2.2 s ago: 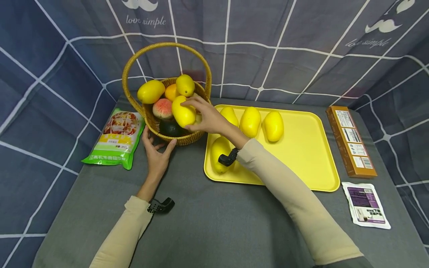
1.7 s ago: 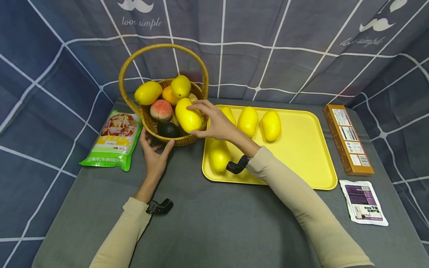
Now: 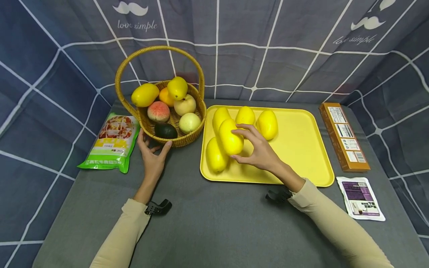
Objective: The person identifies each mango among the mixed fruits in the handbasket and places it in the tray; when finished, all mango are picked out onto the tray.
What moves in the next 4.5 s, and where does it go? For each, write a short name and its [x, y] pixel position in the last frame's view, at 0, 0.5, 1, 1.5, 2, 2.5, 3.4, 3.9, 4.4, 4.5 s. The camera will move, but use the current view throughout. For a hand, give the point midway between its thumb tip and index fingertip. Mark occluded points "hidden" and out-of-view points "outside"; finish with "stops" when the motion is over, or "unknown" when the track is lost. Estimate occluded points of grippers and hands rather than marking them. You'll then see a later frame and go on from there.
yellow mango: [231, 137] [243, 149] [242, 150] [241, 153] [241, 153] [241, 153] [238, 157] stops
right hand: [231, 145] [242, 156] [241, 158] [240, 159] [240, 160] [241, 161] [218, 127] [204, 109] [185, 101] [182, 100]

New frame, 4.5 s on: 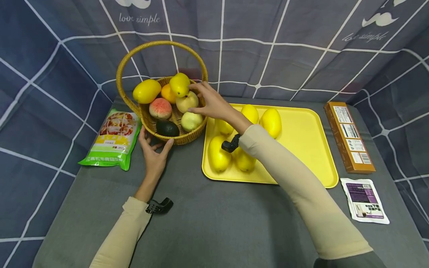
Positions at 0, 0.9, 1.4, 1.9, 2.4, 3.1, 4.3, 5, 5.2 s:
yellow mango: [180, 84] [179, 84] [177, 84] [175, 86] [176, 87] [177, 89] [216, 106] [252, 103] [262, 104]
right hand: [185, 98] [173, 84] [171, 87] [173, 88] [172, 89] [172, 91] [214, 112] [251, 109] [261, 110]

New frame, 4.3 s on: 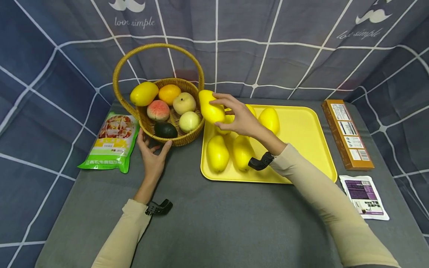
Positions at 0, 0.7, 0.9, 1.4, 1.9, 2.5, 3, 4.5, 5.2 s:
yellow mango: [211, 107] [247, 103] [257, 104] [284, 106] [293, 118] [291, 122] [292, 122] [288, 121] [288, 121]
right hand: [210, 113] [247, 109] [257, 110] [283, 112] [293, 120] [290, 125] [290, 125] [258, 117] [202, 120]

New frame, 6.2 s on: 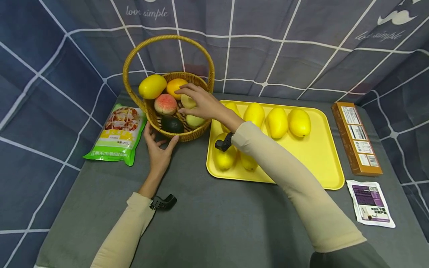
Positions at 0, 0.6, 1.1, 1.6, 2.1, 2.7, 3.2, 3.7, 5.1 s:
yellow mango: [152, 86] [152, 86] [151, 87] [151, 88] [151, 90] [154, 89] [160, 88] [167, 87] [208, 103]
right hand: [173, 101] [156, 89] [147, 88] [144, 88] [142, 92] [144, 91] [150, 86] [160, 87] [205, 110]

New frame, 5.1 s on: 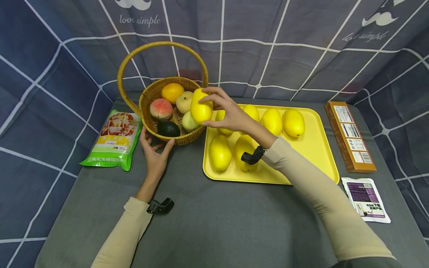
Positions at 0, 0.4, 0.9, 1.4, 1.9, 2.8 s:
yellow mango: [202, 106] [221, 111] [249, 124] [271, 141] [271, 153] [272, 154]
right hand: [199, 113] [221, 119] [250, 133] [271, 147] [273, 161] [275, 161]

